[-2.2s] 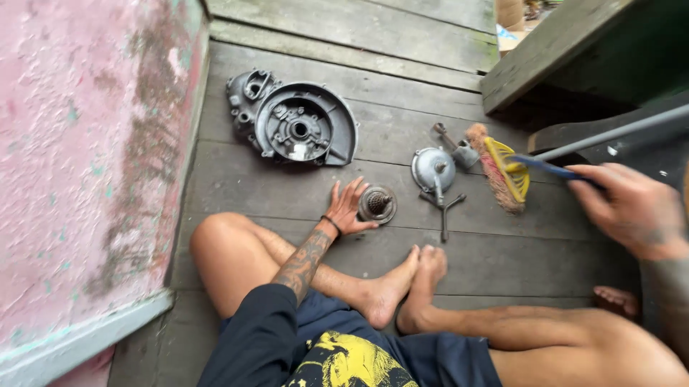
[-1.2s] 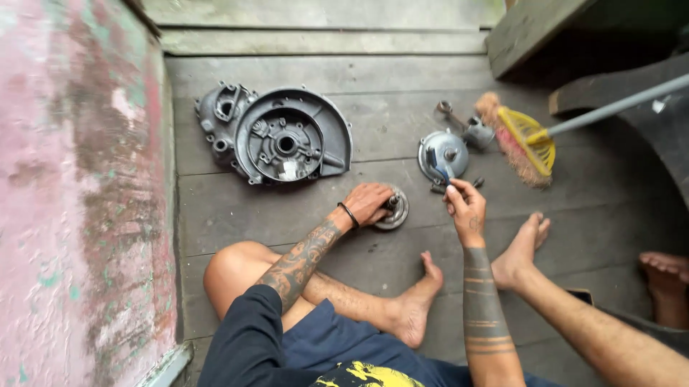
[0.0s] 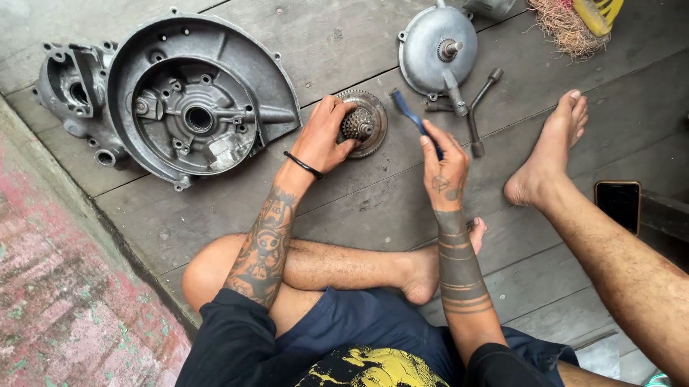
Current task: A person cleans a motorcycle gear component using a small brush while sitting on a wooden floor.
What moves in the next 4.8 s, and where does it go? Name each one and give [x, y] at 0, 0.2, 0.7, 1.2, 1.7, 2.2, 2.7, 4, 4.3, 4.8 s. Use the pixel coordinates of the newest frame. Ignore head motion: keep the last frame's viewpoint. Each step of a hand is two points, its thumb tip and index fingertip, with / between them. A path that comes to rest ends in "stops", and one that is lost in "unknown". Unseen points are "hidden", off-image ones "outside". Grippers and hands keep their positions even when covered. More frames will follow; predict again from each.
small blue brush: [415, 118] [399, 124] [389, 111] [382, 110] [382, 106] [376, 108] [375, 114] [406, 168] [401, 124] [392, 118]
left hand: [355, 147]/[354, 110] [358, 147]/[355, 111] [359, 151]/[354, 113] [365, 147]/[346, 117] [362, 154]/[353, 114] [360, 152]/[345, 127] [355, 155]/[333, 106] [351, 162]/[329, 116] [352, 161]/[331, 130] [356, 169]/[324, 130]
right hand: [422, 141]/[418, 125] [410, 142]/[405, 129] [401, 132]/[396, 118] [394, 129]/[389, 113] [393, 129]/[389, 111] [390, 126]/[384, 107] [393, 135]/[383, 115] [419, 185]/[413, 163] [415, 154]/[410, 129] [409, 151]/[401, 121]

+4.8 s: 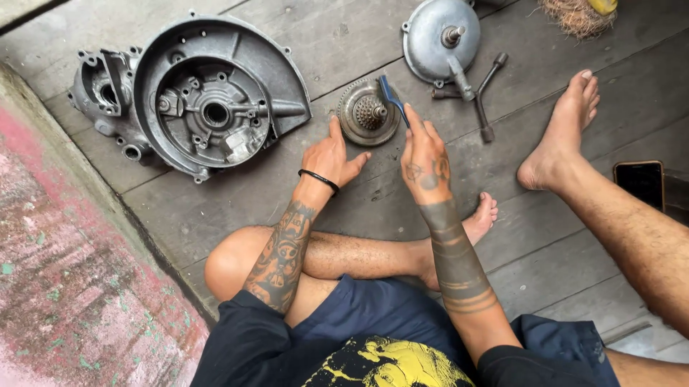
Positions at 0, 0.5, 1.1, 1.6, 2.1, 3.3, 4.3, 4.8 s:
small blue brush: [397, 104] [411, 114] [412, 109] [417, 144] [421, 154] [397, 118] [418, 136] [420, 135]
left hand: [365, 159]/[333, 122] [371, 148]/[342, 113] [366, 147]/[340, 110] [364, 152]/[347, 135] [365, 156]/[340, 106] [353, 135]/[338, 119] [357, 133]/[343, 106] [358, 131]/[342, 98]
right hand: [415, 136]/[407, 108] [423, 145]/[418, 117] [421, 140]/[417, 111] [429, 166]/[423, 143] [432, 178]/[427, 154] [412, 144]/[405, 118] [435, 152]/[433, 133] [435, 152]/[433, 135]

